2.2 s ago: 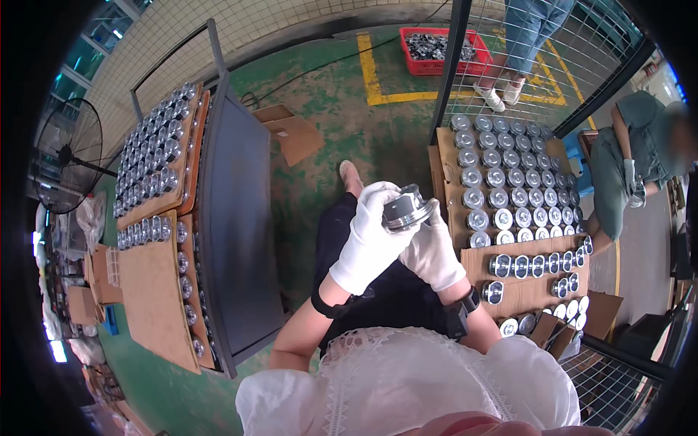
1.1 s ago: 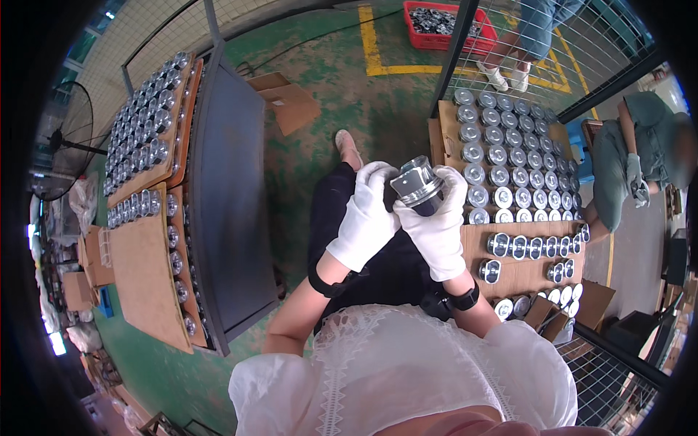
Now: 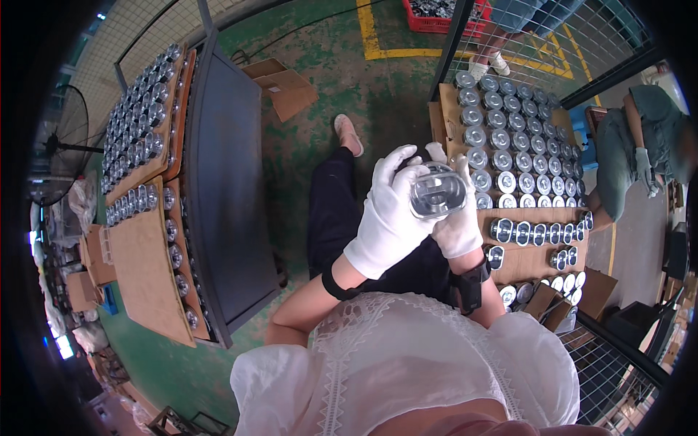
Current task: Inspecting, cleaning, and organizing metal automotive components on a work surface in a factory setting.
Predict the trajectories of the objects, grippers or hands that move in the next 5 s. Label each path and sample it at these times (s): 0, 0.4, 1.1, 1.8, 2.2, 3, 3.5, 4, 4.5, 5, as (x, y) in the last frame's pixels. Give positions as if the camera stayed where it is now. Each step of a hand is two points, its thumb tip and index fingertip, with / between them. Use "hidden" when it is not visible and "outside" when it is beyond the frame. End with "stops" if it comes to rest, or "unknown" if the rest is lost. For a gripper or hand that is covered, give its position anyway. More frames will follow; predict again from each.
silver metal piston: (437, 192) (441, 191) (513, 261) stops
silver metal piston: hidden hidden (471, 299) (471, 298) (488, 268) (391, 148) (408, 184) (414, 158) stops
left hand: (440, 207)/(425, 173) (425, 205)/(435, 176) (430, 212)/(435, 179) (429, 216)/(433, 188) (433, 225)/(438, 198) (367, 154)/(380, 149) (403, 170)/(388, 162) (415, 183)/(401, 165) (414, 160)/(405, 154) (376, 137)/(395, 136)
right hand: (465, 159)/(426, 146) (457, 180)/(444, 158) (509, 266)/(509, 265) (470, 303)/(479, 285) (484, 277)/(507, 254) (452, 148)/(410, 155) (436, 171)/(425, 145) (436, 164)/(429, 149) (448, 164)/(425, 160) (444, 162)/(431, 166)

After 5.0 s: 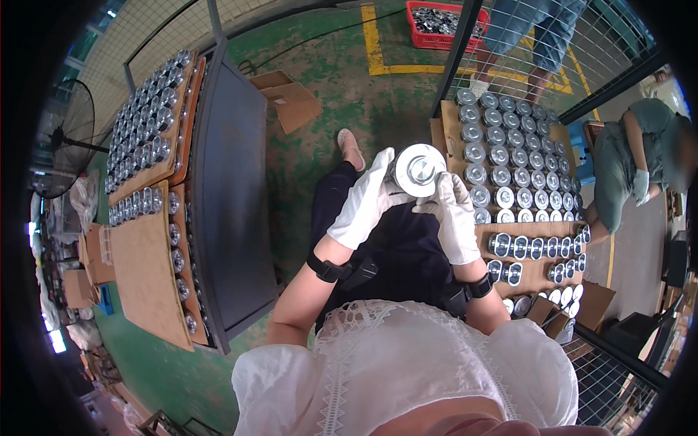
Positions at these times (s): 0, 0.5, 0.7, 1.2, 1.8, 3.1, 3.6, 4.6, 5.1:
silver metal piston: (419, 171) (404, 220) (404, 212) (390, 190) (403, 203) (373, 255) (376, 192) (352, 183) hidden
black marker pen: hidden hidden hidden hidden (593, 301) (555, 170) (436, 250) (474, 227) (483, 223)
left hand: (380, 152)/(398, 151) (419, 201)/(426, 194) (416, 192)/(423, 196) (398, 169)/(408, 174) (411, 159)/(430, 178) (362, 183)/(376, 198) (327, 164)/(350, 174) (355, 153)/(356, 162) (436, 62)/(428, 71)
right hand: (444, 177)/(431, 181) (441, 220)/(437, 215) (516, 249)/(520, 243) (532, 332)/(532, 333) (582, 287)/(582, 284) (571, 160)/(561, 163) (399, 240)/(402, 233) (449, 210)/(445, 208) (462, 205)/(459, 203)

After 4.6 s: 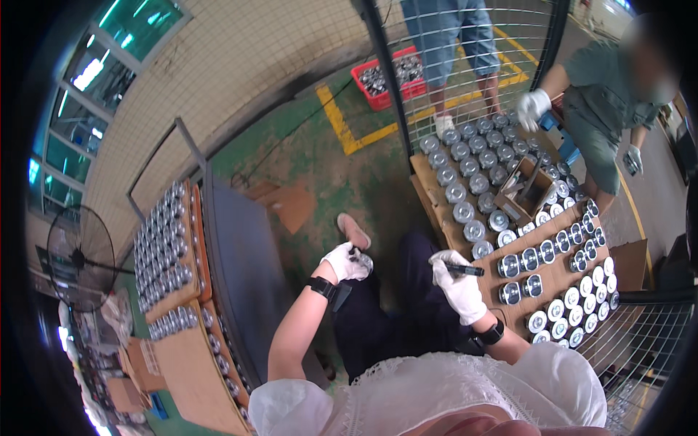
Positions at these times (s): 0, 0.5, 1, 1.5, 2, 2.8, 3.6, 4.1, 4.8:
silver metal piston: (473, 231) (473, 231) (473, 231) (473, 231) (473, 231) (473, 231) (473, 230) (450, 233) (367, 252)
black marker pen: (462, 269) (471, 261) (463, 239) (451, 249) (467, 245) (513, 200) hidden hidden hidden
left hand: (350, 238)/(353, 246) (380, 134)/(378, 144) (415, 277)/(418, 266) (426, 282)/(421, 274) (452, 259)/(448, 247) (459, 246)/(447, 235) (387, 282)/(385, 277) (407, 273)/(399, 261) (360, 256)/(359, 248)
right hand: (433, 264)/(430, 263) (445, 254)/(443, 253) (447, 237)/(447, 243) (433, 252)/(433, 256) (461, 237)/(462, 250) (512, 191)/(504, 208) (459, 238)/(479, 216) (442, 245)/(464, 214) (398, 268)/(409, 229)

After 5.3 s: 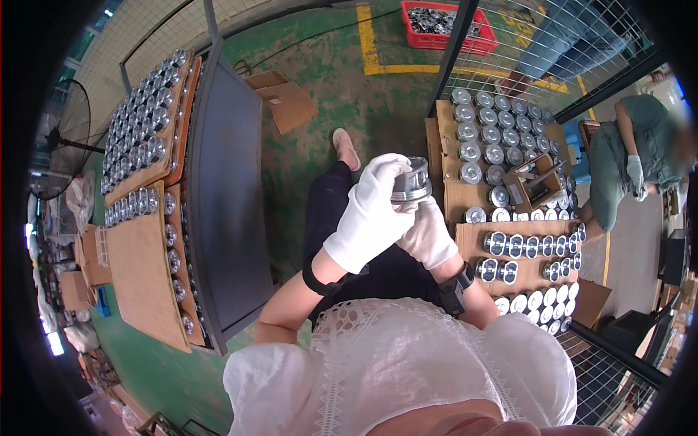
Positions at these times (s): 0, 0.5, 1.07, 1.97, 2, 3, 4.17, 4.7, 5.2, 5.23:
silver metal piston: (409, 181) (411, 179) (410, 186) (419, 180) (419, 180) (450, 201) (503, 247) (522, 273) (528, 273) (528, 273)
left hand: (408, 205)/(404, 168) (401, 196)/(390, 164) (414, 200)/(402, 169) (408, 198)/(399, 170) (408, 197)/(399, 169) (447, 215)/(438, 179) (430, 231)/(442, 195) (407, 216)/(409, 192) (401, 213)/(403, 192) (397, 213)/(398, 192)
right hand: (417, 188)/(396, 179) (445, 177)/(421, 163) (440, 176)/(400, 175) (433, 181)/(429, 163) (426, 185)/(433, 164) (458, 174)/(435, 165) (500, 253)/(501, 254) (520, 271)/(523, 278) (449, 174)/(478, 162) (448, 174)/(478, 161)

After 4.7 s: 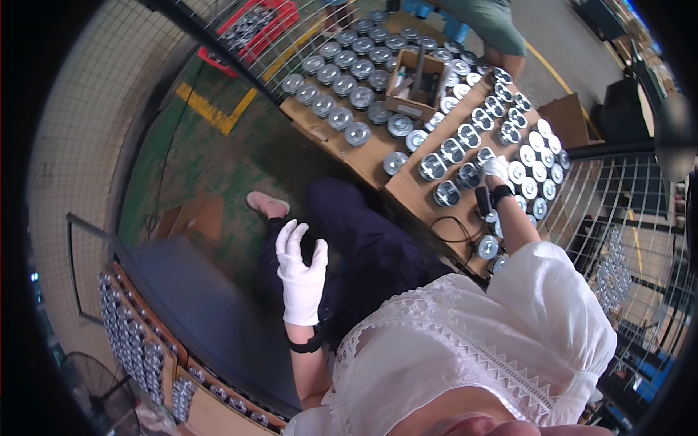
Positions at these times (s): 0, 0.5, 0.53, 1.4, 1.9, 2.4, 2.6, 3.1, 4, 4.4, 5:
silver metal piston: (357, 133) (355, 134) (354, 134) (277, 225) (277, 241) (276, 234) (274, 238) (271, 239) (276, 234) (279, 229) (289, 232)
left hand: (322, 244)/(305, 226) (316, 247)/(300, 232) (313, 249)/(297, 234) (280, 232)/(278, 224) (300, 244)/(262, 233) (291, 244)/(258, 232) (294, 240)/(255, 235) (291, 245)/(257, 243) (295, 239)/(264, 234) (298, 238)/(263, 233) (302, 240)/(282, 231)
right hand: (483, 157)/(492, 159) (344, 151)/(357, 116) (345, 150)/(356, 115) (307, 233)/(296, 174) (305, 204)/(277, 224) (310, 191)/(284, 193) (303, 227)/(290, 192) (301, 195)/(276, 215) (305, 198)/(282, 210) (314, 193)/(289, 202) (391, 97)/(379, 105)

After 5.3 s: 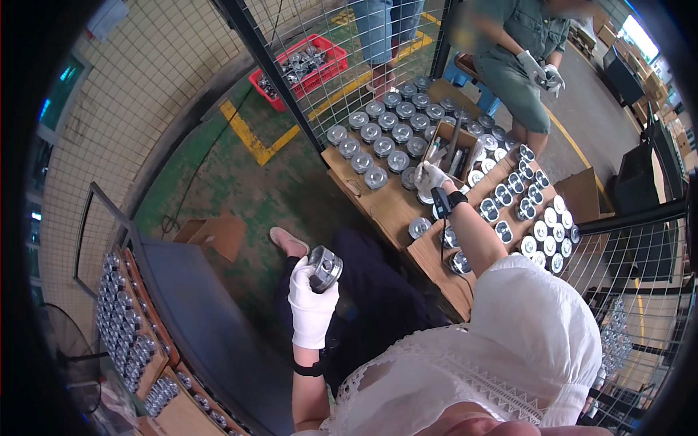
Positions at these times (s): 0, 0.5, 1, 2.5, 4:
silver metal piston: (323, 268) (326, 248) (308, 261) (290, 286) (303, 298)
flat metal file: (454, 138) (405, 206) (394, 175) (307, 275) (291, 284)
left hand: (331, 280)/(314, 266) (335, 263)/(311, 246) (317, 274)/(297, 264) (299, 295)/(288, 287) (314, 300)/(295, 290)
right hand: (423, 158)/(419, 166) (410, 241)/(398, 244) (417, 220)/(407, 230) (339, 287)/(363, 288) (325, 290)/(345, 291)

